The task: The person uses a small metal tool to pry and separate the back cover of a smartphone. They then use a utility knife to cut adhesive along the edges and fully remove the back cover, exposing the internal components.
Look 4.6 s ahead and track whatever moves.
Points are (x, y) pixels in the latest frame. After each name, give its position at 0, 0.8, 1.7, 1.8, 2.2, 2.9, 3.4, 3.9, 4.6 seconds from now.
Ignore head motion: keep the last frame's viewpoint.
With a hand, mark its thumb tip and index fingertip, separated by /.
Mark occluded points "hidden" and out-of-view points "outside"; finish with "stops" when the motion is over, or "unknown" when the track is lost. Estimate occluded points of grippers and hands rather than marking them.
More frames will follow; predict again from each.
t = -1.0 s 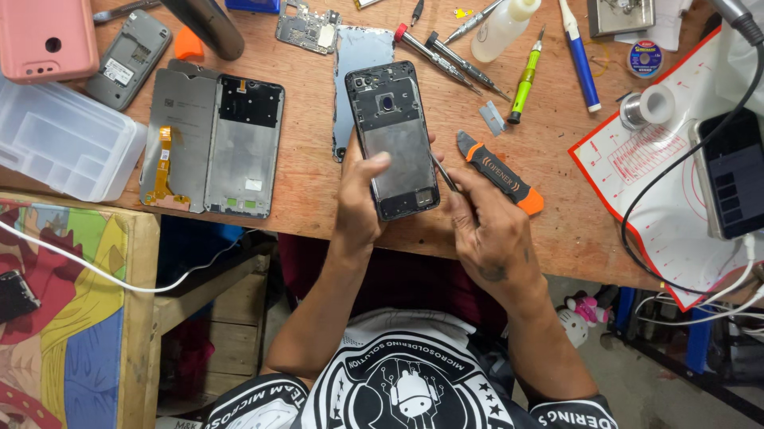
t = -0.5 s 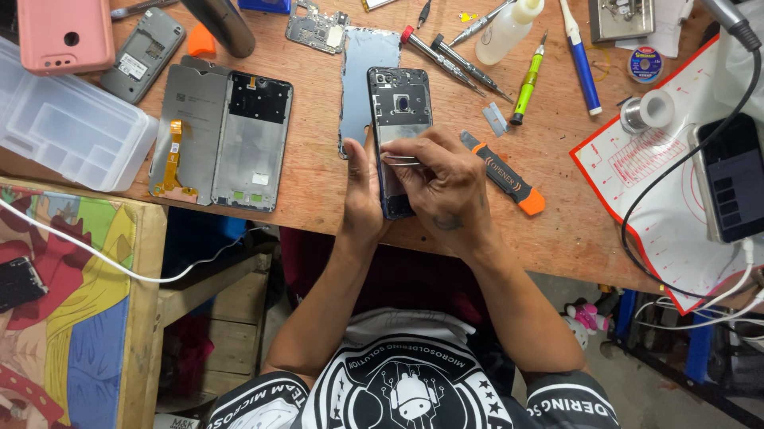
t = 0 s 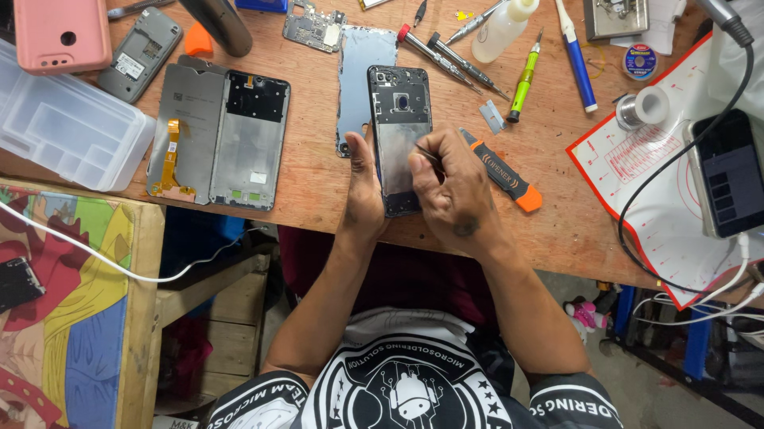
black smartphone with exposed back: (402, 141) (419, 154) (423, 154) (424, 154) (423, 151) (420, 203) (387, 195) (342, 157) (346, 158)
metal tweezers: (430, 156) (423, 160) (414, 146) (415, 141) (422, 157) (485, 137) (468, 150) (452, 164) (429, 159)
left hand: (342, 139)/(406, 116) (364, 145)/(421, 126) (440, 179)/(435, 133) (442, 185)/(436, 130) (427, 181)/(430, 133) (411, 214)/(433, 171) (459, 220)/(378, 131) (370, 182)/(383, 117) (369, 181)/(388, 130)
right hand: (413, 158)/(423, 162) (438, 179)/(431, 160) (431, 174)/(423, 147) (427, 166)/(423, 144) (428, 172)/(429, 148) (462, 159)/(460, 141) (449, 166)/(447, 159) (463, 170)/(455, 152) (453, 170)/(433, 150)

